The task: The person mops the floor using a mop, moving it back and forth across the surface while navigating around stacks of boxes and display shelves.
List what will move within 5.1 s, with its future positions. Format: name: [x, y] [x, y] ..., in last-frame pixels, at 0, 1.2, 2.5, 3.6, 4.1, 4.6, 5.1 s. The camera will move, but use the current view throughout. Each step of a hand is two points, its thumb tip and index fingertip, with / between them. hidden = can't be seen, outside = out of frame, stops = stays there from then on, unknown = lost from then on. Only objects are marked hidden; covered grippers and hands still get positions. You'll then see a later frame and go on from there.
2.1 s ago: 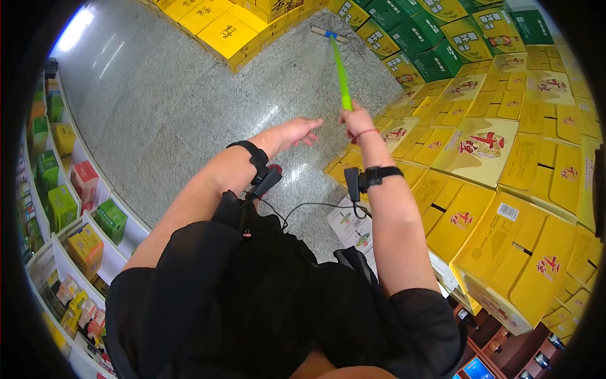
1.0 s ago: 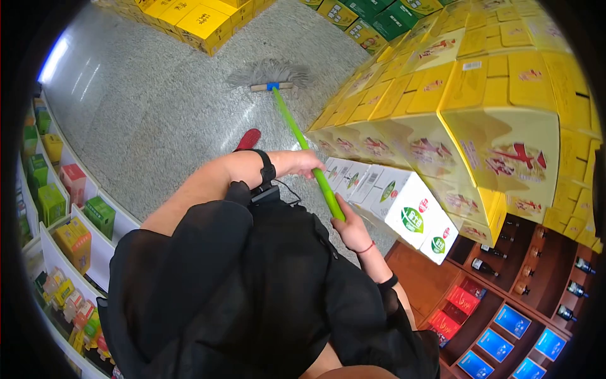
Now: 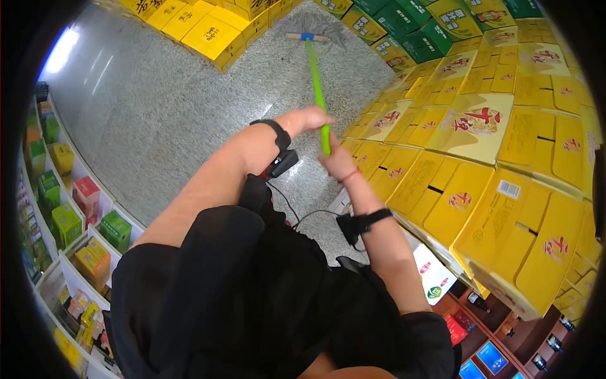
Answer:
string mop with green handle: [315, 74] [232, 200] [279, 264] [333, 82] [310, 207] [307, 254] [362, 143]
left hand: [336, 118]/[329, 119] [272, 209]/[267, 207] [310, 297]/[303, 289] [341, 126]/[335, 128] [318, 251]/[312, 245] [318, 295]/[308, 290] [371, 177]/[363, 180]
right hand: [320, 156]/[328, 132] [306, 277]/[297, 251] [313, 348]/[321, 334] [334, 146]/[345, 132] [306, 296]/[318, 279] [305, 335]/[315, 322] [348, 210]/[360, 196]

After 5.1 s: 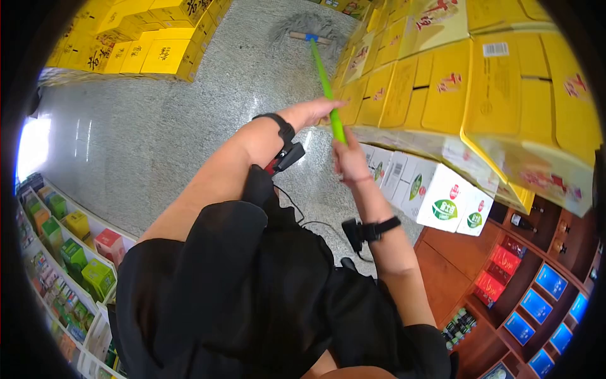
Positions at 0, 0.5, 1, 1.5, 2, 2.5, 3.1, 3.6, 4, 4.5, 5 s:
string mop with green handle: [322, 72] [324, 60] [332, 212] [327, 181] [302, 37] [310, 103] [328, 213] [263, 79] [247, 34] [290, 153] [302, 230]
left hand: [347, 101]/[343, 110] [337, 109]/[332, 114] [362, 245]/[352, 241] [362, 225]/[352, 227] [319, 77]/[315, 82] [331, 146]/[323, 149] [369, 235]/[359, 234] [301, 98]/[299, 105] [266, 93]/[268, 97] [325, 184]/[310, 167] [346, 232]/[336, 227]
right hand: [334, 143]/[344, 126] [335, 131]/[342, 115] [363, 298]/[369, 278] [364, 275]/[370, 257] [322, 89]/[328, 77] [343, 184]/[347, 159] [391, 291]/[392, 272] [308, 148]/[312, 127] [272, 67]/[276, 56] [360, 228]/[358, 203] [395, 293]/[387, 273]

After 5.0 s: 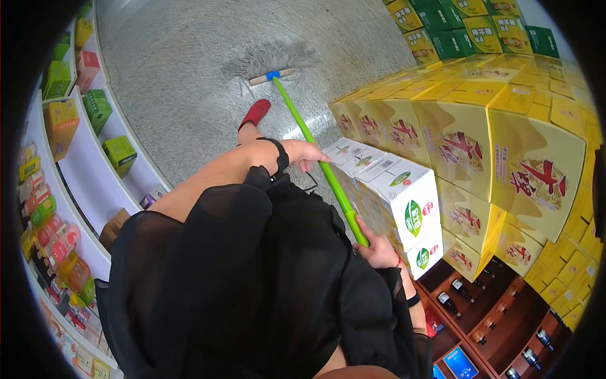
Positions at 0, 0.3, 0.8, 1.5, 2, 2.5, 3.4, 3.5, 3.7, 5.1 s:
string mop with green handle: [300, 121] [270, 60] outside [242, 116] [223, 142] [137, 73] [189, 179] [198, 199] [198, 203] [136, 153]
left hand: [330, 162]/[316, 160] [303, 93]/[294, 101] [259, 8]/[245, 5] [292, 144]/[282, 149] [276, 159]/[267, 161] [170, 78]/[176, 85] [242, 177]/[244, 186] [254, 191]/[255, 198] [254, 192]/[256, 196] [179, 156]/[185, 154]
right hand: [356, 246]/[360, 215] [325, 160]/[327, 128] [243, 19]/[254, 8] [335, 225]/[328, 192] [320, 237]/[310, 206] [176, 106]/[175, 84] [297, 252]/[277, 224] [316, 268]/[296, 241] [315, 264]/[293, 239] [203, 205]/[188, 179]

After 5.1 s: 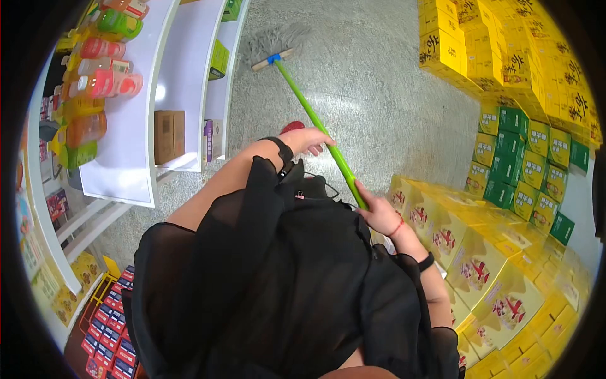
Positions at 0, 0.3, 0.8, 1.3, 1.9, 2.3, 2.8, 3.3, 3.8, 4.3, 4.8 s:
string mop with green handle: [304, 101] [314, 162] [309, 118] outside [291, 26] [277, 50] [273, 6] outside outside outside outside
left hand: [335, 144]/[326, 141] [354, 192]/[337, 189] [351, 154]/[333, 155] [329, 13]/[323, 20] [268, 75]/[268, 82] [222, 152]/[227, 148] [224, 62]/[226, 68] outside outside [254, 56]/[251, 59] [260, 60]/[255, 61]
right hand: [358, 211]/[359, 181] [394, 266]/[393, 238] [393, 225]/[393, 197] [327, 33]/[336, 27] [307, 83]/[304, 78] [272, 80]/[271, 83] [266, 23]/[271, 31] outside outside [256, 41]/[271, 50] [258, 37]/[270, 52]

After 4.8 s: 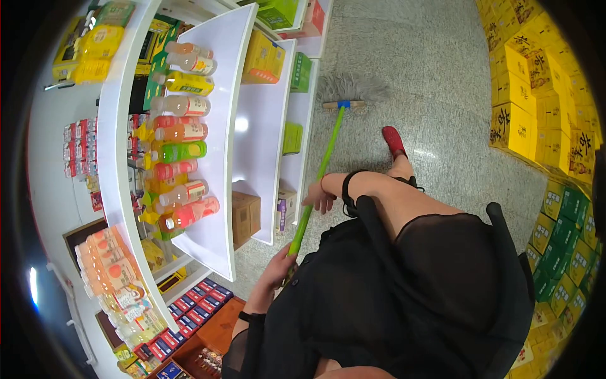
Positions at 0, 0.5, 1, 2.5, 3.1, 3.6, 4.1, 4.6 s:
string mop with green handle: [331, 144] [353, 30] [359, 33] [472, 42] [449, 93] [434, 148] [486, 106] [511, 79]
left hand: [297, 255]/[297, 243] [337, 75]/[338, 78] [340, 91]/[340, 92] [463, 65]/[461, 69] [398, 154]/[397, 151] [353, 221]/[356, 207] [451, 149]/[449, 148] [503, 105]/[498, 107]
right hand: [303, 204]/[317, 209] [333, 64]/[337, 63] [337, 76]/[345, 76] [449, 57]/[447, 57] [408, 125]/[403, 123] [380, 185]/[376, 182] [452, 127]/[450, 123] [486, 90]/[487, 97]

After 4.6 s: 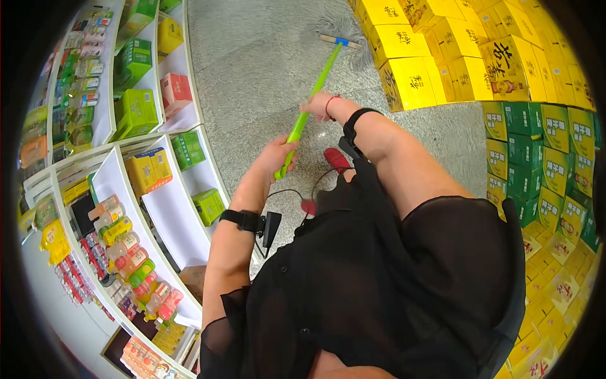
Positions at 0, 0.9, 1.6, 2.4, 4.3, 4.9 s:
string mop with green handle: [322, 78] [308, 200] [335, 73] [325, 120] [277, 132] [300, 124]
left hand: [297, 143]/[299, 144] [297, 293]/[295, 282] [327, 146]/[327, 146] [325, 217]/[326, 211] [282, 133]/[282, 143] [317, 181]/[319, 179]
right hand: [302, 111]/[312, 112] [302, 251]/[299, 237] [322, 122]/[322, 109] [317, 185]/[326, 186] [277, 107]/[283, 116] [305, 157]/[313, 157]

